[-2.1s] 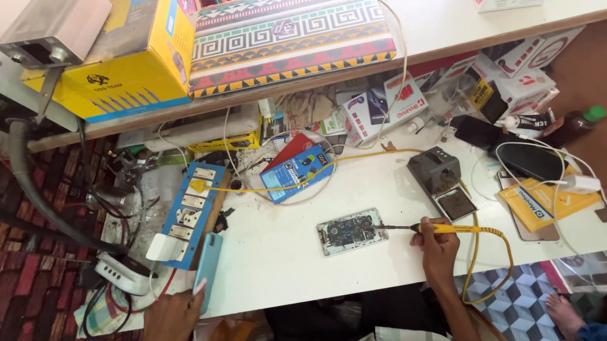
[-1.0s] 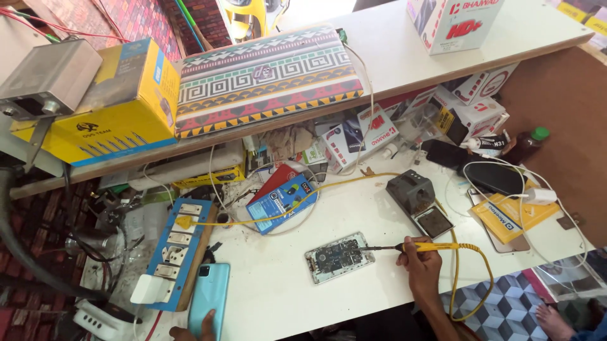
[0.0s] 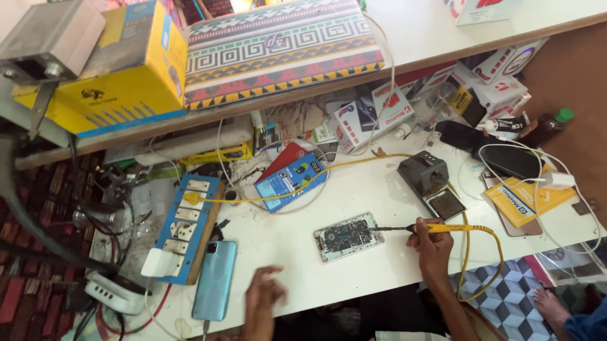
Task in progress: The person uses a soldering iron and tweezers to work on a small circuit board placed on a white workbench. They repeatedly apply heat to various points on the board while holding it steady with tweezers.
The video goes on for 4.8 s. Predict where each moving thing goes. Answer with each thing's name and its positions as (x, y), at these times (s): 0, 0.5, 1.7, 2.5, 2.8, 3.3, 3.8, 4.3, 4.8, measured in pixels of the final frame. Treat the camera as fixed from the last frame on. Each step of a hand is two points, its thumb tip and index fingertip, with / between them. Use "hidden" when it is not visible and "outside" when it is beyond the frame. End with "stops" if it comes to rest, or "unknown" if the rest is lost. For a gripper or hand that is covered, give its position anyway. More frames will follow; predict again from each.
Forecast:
thin metal tweezers: (248, 270) (301, 228) (323, 229) (325, 237) stops
left hand: (266, 275)/(282, 270) (298, 221)/(311, 216) (324, 230)/(329, 224) (330, 235)/(337, 231) (328, 233)/(335, 228) (331, 235)/(339, 231) (328, 234)/(335, 229) (327, 235)/(334, 232) (331, 235)/(339, 234)

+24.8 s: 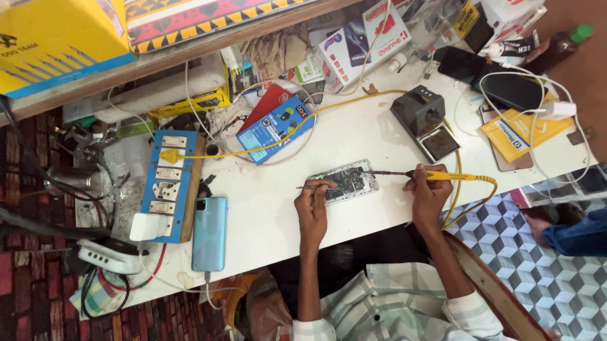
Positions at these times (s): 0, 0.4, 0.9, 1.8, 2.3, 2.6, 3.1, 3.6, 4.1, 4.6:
thin metal tweezers: (314, 188) (313, 185) (312, 184) (314, 183) (314, 183) (312, 181) (311, 178) stops
left hand: (322, 185)/(331, 185) (326, 181)/(331, 183) (323, 181)/(331, 182) (323, 182)/(332, 184) (323, 182)/(332, 183) (321, 181)/(330, 180) (319, 177)/(329, 177) stops

